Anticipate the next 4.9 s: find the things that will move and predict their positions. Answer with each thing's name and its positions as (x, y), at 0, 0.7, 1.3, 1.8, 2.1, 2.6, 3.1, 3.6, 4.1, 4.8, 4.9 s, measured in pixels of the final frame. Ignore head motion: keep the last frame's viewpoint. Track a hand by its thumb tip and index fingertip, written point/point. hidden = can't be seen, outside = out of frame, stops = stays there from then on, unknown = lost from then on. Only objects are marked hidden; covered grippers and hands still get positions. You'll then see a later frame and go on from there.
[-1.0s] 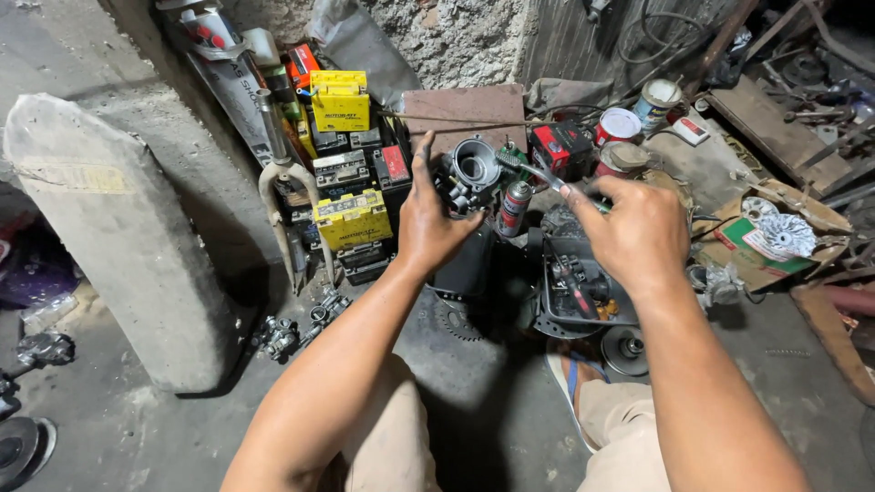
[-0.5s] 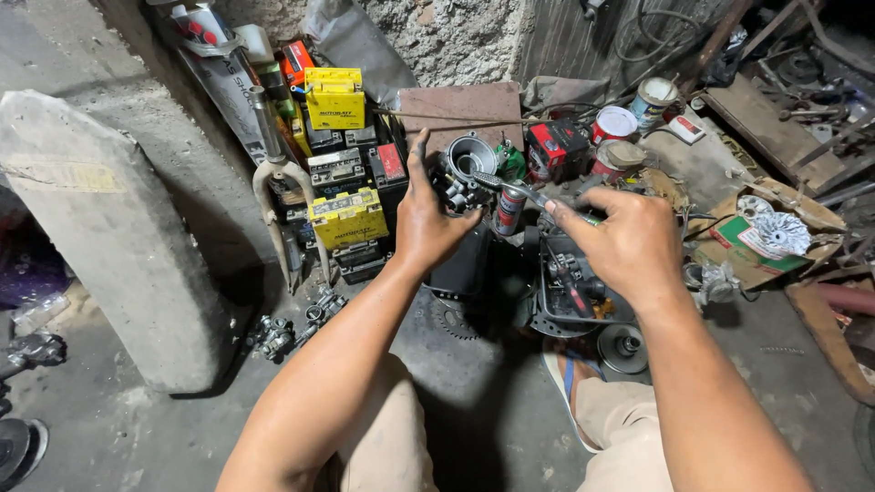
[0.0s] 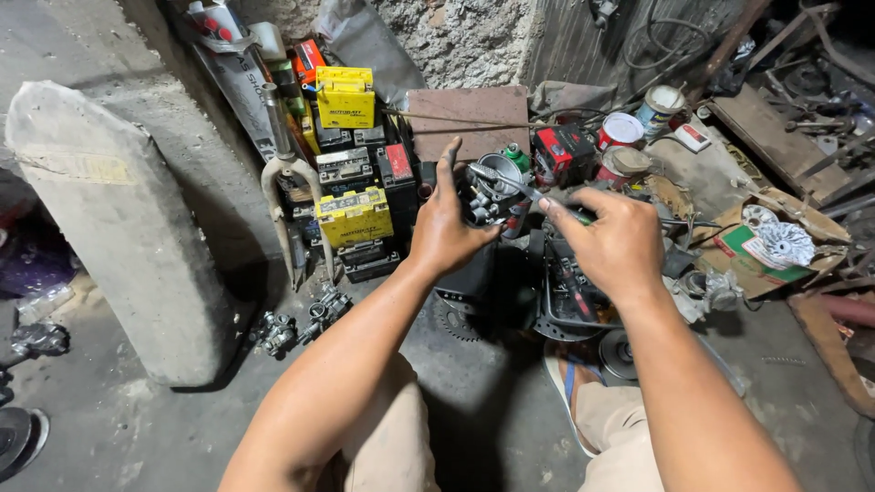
silver metal carburetor: (491, 191) (474, 178) (487, 182) (463, 174) (458, 167) (475, 185) (462, 169) (462, 173) stops
green-handled cleaning brush: (529, 193) (555, 181) (556, 177) (549, 179) (541, 190) (518, 198) (550, 174) (539, 182) (538, 184) (548, 229) (534, 249)
left hand: (496, 226)/(452, 138) (487, 217)/(435, 133) (494, 220)/(447, 132) (479, 210)/(421, 132) (476, 207)/(416, 131) (491, 222)/(438, 143) (484, 200)/(413, 149) (490, 190)/(418, 151) (487, 185)/(420, 156) (481, 181)/(427, 160) (480, 183)/(423, 157)
right hand: (553, 214)/(570, 215) (583, 206)/(588, 204) (575, 195)/(587, 197) (573, 200)/(589, 203) (564, 211)/(582, 213) (537, 216)/(556, 218) (572, 194)/(582, 196) (560, 198)/(568, 200) (559, 200)/(567, 200) (550, 240)/(555, 237) (535, 261)/(545, 247)

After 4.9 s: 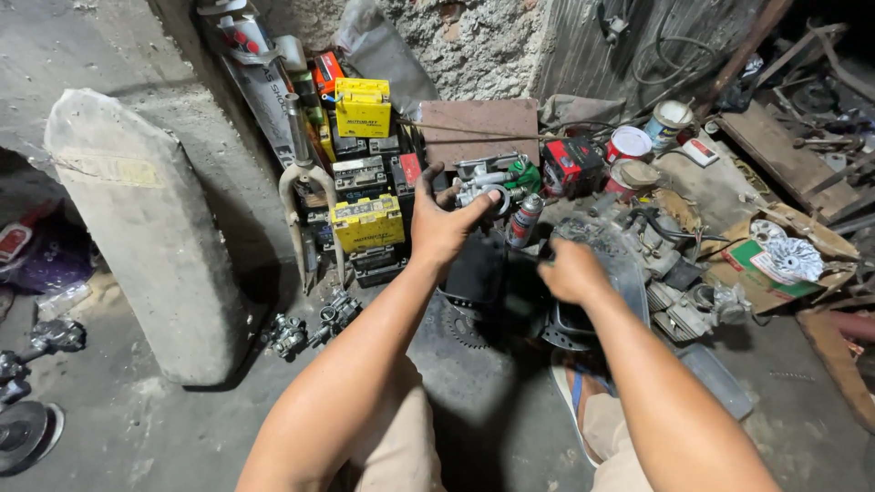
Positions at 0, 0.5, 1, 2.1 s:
green-handled cleaning brush: (544, 257) (527, 262) (573, 190) (550, 195)
left hand: (493, 191)/(437, 165) (478, 185)/(443, 181) (463, 176)/(445, 189) (486, 194)/(431, 179)
right hand: (545, 269)/(554, 255) (538, 270)/(545, 265) (589, 203)/(593, 212) (567, 210)/(577, 211)

